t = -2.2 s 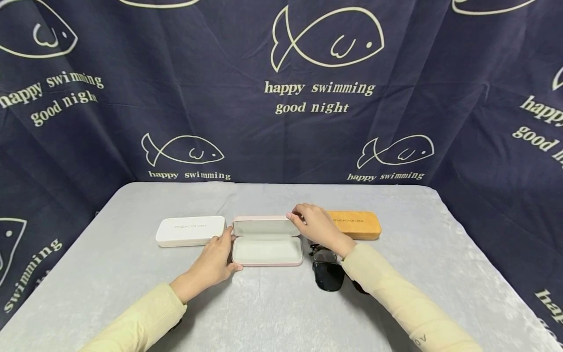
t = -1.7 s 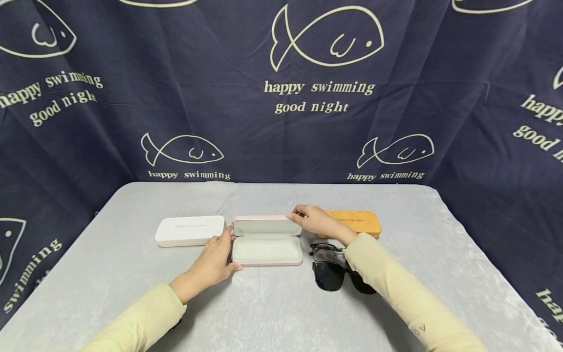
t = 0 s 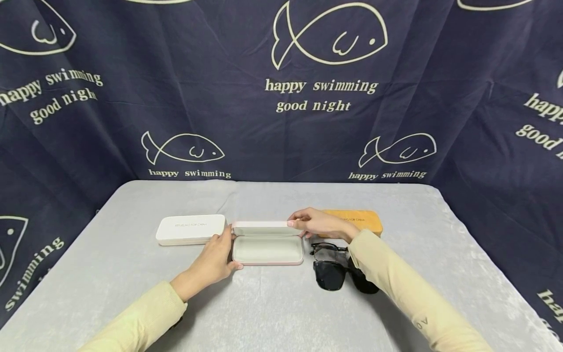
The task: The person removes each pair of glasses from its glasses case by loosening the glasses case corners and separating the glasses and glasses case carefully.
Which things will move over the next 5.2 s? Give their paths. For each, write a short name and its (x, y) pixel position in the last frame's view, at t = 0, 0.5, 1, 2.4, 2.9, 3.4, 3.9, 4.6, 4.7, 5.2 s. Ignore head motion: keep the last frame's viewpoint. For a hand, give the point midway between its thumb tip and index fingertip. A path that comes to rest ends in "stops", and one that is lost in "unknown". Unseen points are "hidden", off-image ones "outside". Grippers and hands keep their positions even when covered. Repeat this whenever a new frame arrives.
pink glasses case: (267, 243) (268, 246) (268, 247) (268, 248) (268, 248) (265, 247) (256, 251) (233, 258) (228, 259) (205, 263)
left hand: (243, 246) (242, 246) (243, 248) (244, 250) (245, 250) (243, 249) (235, 253) (211, 261) (207, 262) (186, 267)
right hand: (293, 226) (294, 232) (292, 241) (294, 252) (296, 250) (294, 249) (286, 252) (263, 260) (258, 261) (238, 264)

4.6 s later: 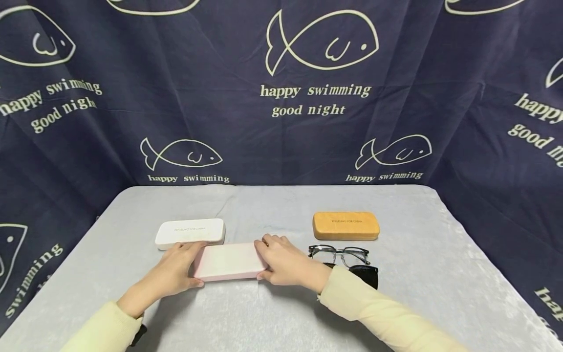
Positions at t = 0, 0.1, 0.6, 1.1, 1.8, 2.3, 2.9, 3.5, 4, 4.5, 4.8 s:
pink glasses case: (230, 261) (225, 262) (203, 266) (187, 268) (179, 268) stops
left hand: (209, 264) (205, 265) (184, 271) (168, 273) (157, 276) (159, 275) (177, 271) (204, 262) (234, 255) (256, 248) (271, 241)
right hand: (261, 262) (256, 263) (236, 267) (221, 272) (213, 275) (216, 275) (234, 258) (261, 246) (288, 236) (314, 226) (328, 223)

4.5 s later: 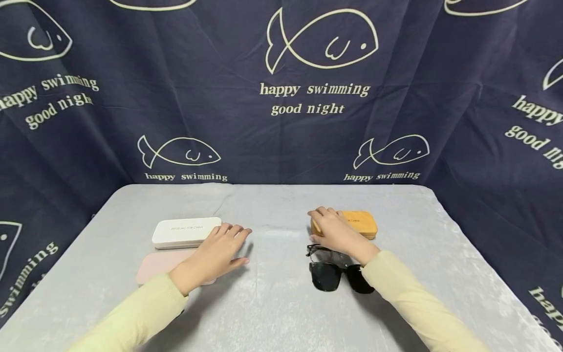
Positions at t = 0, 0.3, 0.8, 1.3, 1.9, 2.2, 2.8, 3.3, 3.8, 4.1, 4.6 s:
orange glasses case: (346, 224) (346, 224) (346, 224) (346, 224) (343, 225) (342, 225) (341, 225) (340, 225) (339, 225) (338, 225) (334, 223)
left hand: (254, 247) (270, 240) (293, 230) (310, 226) (319, 224) (319, 224) (323, 225) (322, 225) (322, 226) (321, 227) (317, 221)
right hand: (313, 225) (327, 222) (349, 221) (363, 223) (363, 225) (363, 225) (362, 225) (362, 225) (362, 225) (361, 225) (357, 224)

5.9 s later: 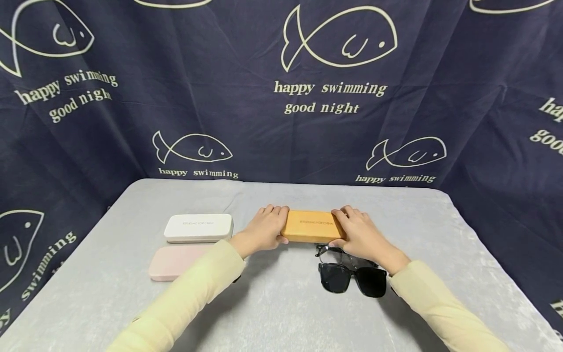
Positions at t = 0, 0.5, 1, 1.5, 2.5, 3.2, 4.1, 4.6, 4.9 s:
orange glasses case: (312, 226) (297, 230) (285, 236) (277, 239) stops
left hand: (293, 228) (279, 232) (266, 237) (259, 241) stops
right hand: (336, 228) (322, 233) (310, 238) (302, 243) (299, 245) (303, 246) (304, 247) (304, 243) (304, 240)

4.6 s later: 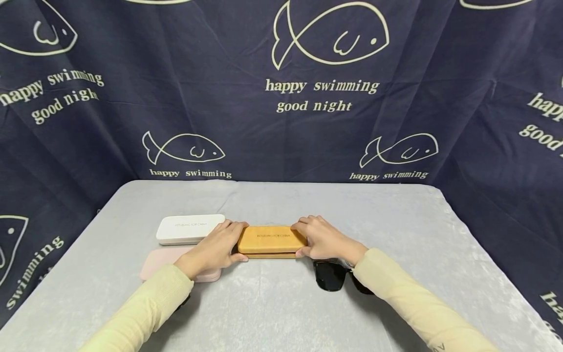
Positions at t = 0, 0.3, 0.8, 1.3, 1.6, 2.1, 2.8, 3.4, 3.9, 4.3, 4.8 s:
right hand: (299, 243) (298, 239) (297, 234) (297, 229) (298, 227) (297, 224) (297, 216) (290, 220) (282, 235) (280, 245) (280, 248)

